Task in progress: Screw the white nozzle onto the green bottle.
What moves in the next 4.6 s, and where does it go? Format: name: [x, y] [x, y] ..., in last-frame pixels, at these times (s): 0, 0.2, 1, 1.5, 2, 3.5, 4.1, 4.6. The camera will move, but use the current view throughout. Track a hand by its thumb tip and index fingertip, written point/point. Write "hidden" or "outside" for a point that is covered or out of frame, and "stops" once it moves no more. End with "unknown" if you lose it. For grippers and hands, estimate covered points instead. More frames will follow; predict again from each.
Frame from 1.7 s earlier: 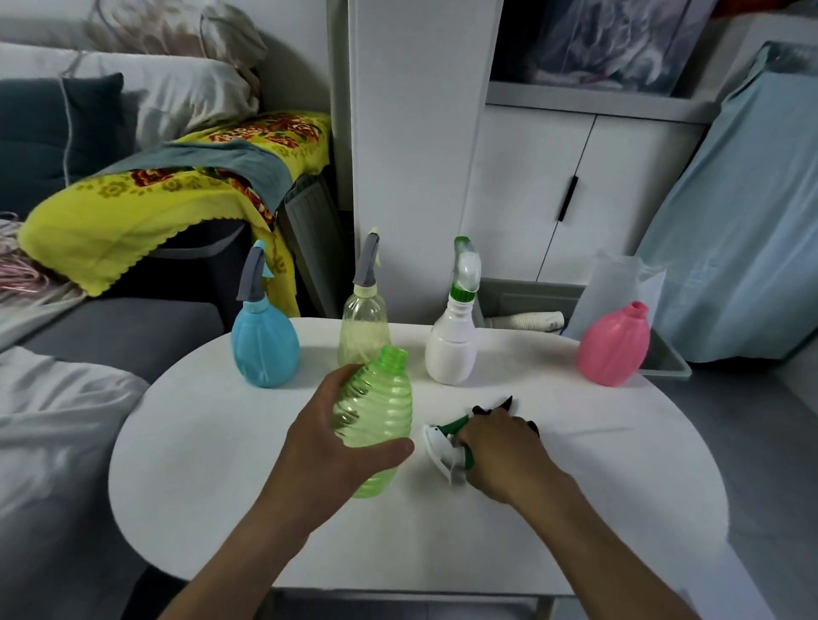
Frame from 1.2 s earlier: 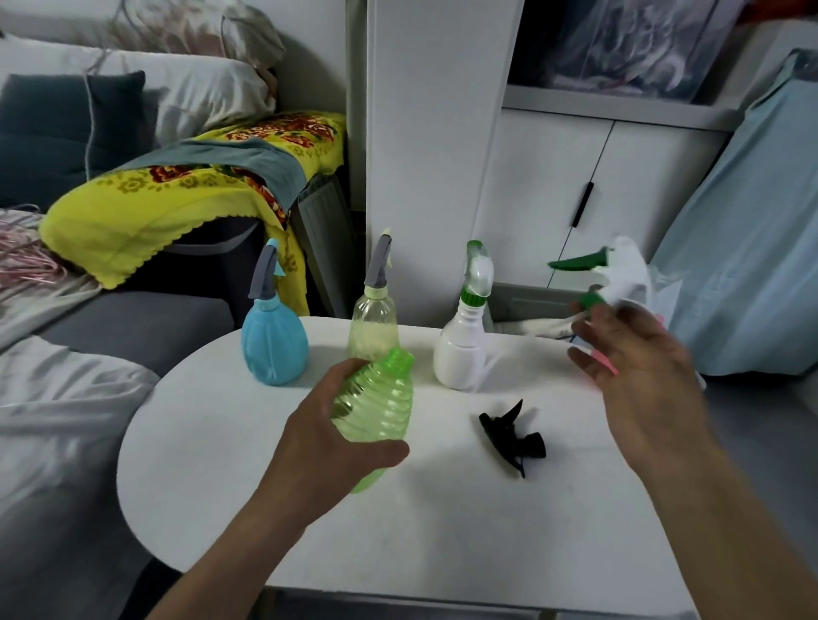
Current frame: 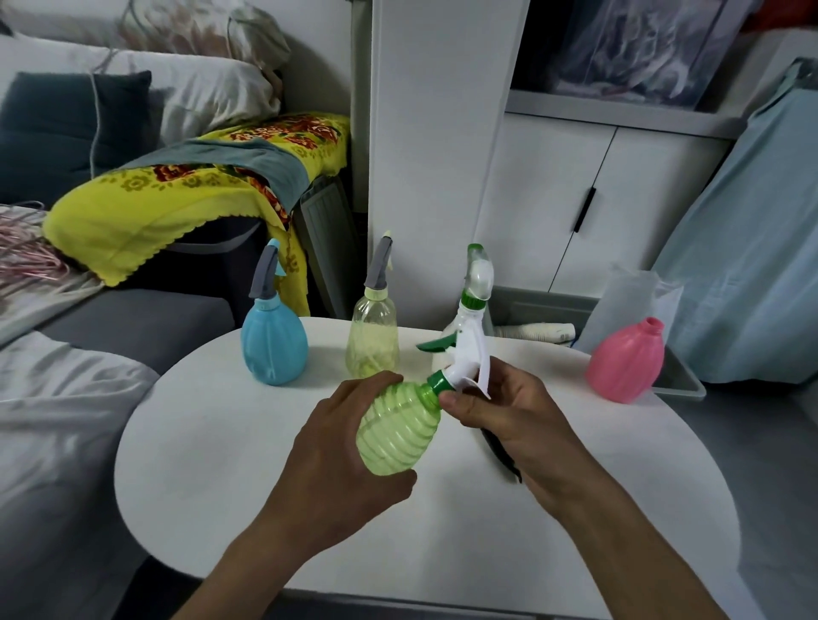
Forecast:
green ribbed bottle: [395, 430] [391, 432] [371, 442] [380, 441] [383, 440] [392, 444] [419, 496] [438, 454]
white spray nozzle with green trigger: [465, 353] [471, 378] [455, 422] [467, 419] [467, 429] [481, 423] [481, 325] [483, 317]
left hand: [416, 479]/[405, 383] [408, 479]/[402, 384] [380, 492]/[391, 399] [385, 489]/[397, 393] [378, 487]/[398, 392] [415, 504]/[408, 396] [410, 463]/[453, 461] [468, 504]/[451, 408]
right hand: [438, 399]/[439, 369] [434, 414]/[484, 328] [424, 449]/[414, 419] [426, 439]/[426, 390] [423, 437]/[425, 384] [446, 404]/[444, 369] [470, 366]/[432, 362] [454, 354]/[447, 361]

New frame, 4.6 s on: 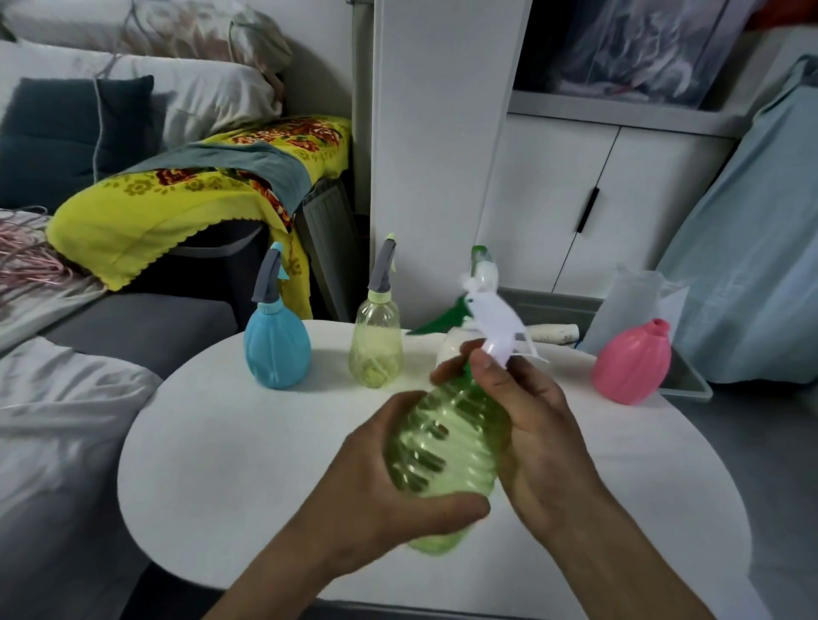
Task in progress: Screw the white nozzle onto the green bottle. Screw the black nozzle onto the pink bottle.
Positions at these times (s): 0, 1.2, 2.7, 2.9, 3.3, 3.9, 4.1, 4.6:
green ribbed bottle: [445, 460] [468, 499] [541, 354] stops
white spray nozzle with green trigger: [489, 320] [527, 357] [558, 297] stops
pink bottle: [631, 363] [631, 363] [631, 363] [631, 363] [636, 359] [609, 369] [602, 370] [653, 356]
left hand: [477, 511]/[457, 413] [497, 540]/[481, 445] [465, 459]/[452, 402] [468, 463]/[457, 407] [455, 460]/[448, 404] [448, 473]/[443, 416] [445, 475]/[449, 420] [461, 476]/[468, 440]
right hand: [460, 358]/[453, 365] [460, 377]/[498, 414] [548, 394]/[579, 353] [622, 374]/[656, 362] [621, 350]/[661, 347] [578, 347]/[622, 316] [576, 350]/[607, 332] [607, 361]/[674, 324]

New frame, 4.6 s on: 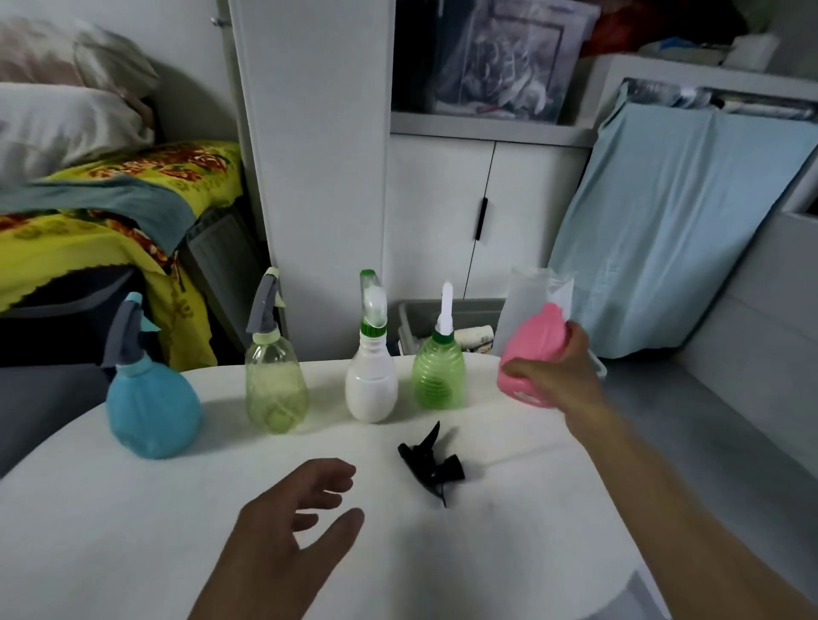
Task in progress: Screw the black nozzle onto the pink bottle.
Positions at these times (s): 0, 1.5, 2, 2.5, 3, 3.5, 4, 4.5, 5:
pink bottle: [536, 358] [304, 476] [312, 480] [310, 482] [295, 494] [290, 487] [287, 484] [282, 485] [286, 501]
black spray nozzle: [431, 464] [499, 335] [394, 389] [425, 433] [400, 443] [388, 429] [403, 488] [403, 445] [406, 469]
left hand: [362, 524]/[363, 485] [348, 541]/[278, 428] [336, 543]/[280, 429] [313, 546]/[299, 432] [305, 565]/[290, 438] [298, 551]/[273, 428] [292, 545]/[279, 425] [305, 562]/[277, 425] [304, 582]/[285, 440]
right hand: [501, 367]/[554, 323] [484, 356]/[464, 340] [367, 433]/[361, 405] [386, 466]/[387, 437] [368, 487]/[371, 424] [350, 490]/[389, 352] [369, 454]/[390, 511] [416, 435]/[382, 393] [434, 463]/[370, 425]

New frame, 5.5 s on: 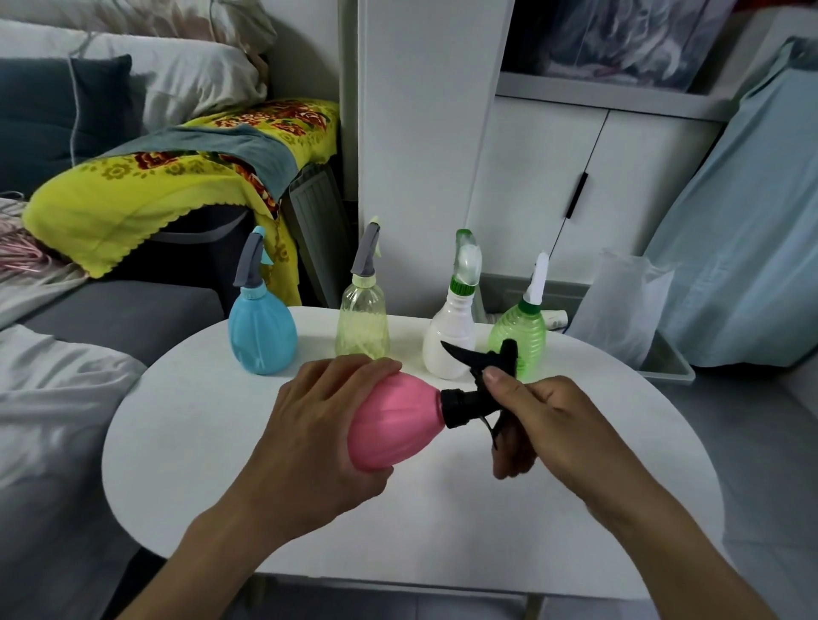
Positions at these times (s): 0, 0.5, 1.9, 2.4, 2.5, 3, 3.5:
pink bottle: [390, 421] [376, 410] [488, 471] [487, 465] [487, 467] [485, 498] [495, 495]
black spray nozzle: [489, 386] [467, 367] [595, 333] [564, 338] [574, 339] [555, 344] [558, 341]
left hand: [401, 479]/[392, 366] [395, 481]/[381, 361] [483, 553]/[485, 426] [506, 556]/[483, 421] [491, 550]/[485, 420] [497, 562]/[495, 427] [514, 565]/[502, 422]
right hand: [481, 371]/[496, 447] [483, 383]/[462, 352] [558, 344]/[569, 399] [504, 366]/[543, 402] [514, 367]/[554, 407] [505, 379]/[543, 425] [502, 376]/[544, 417]

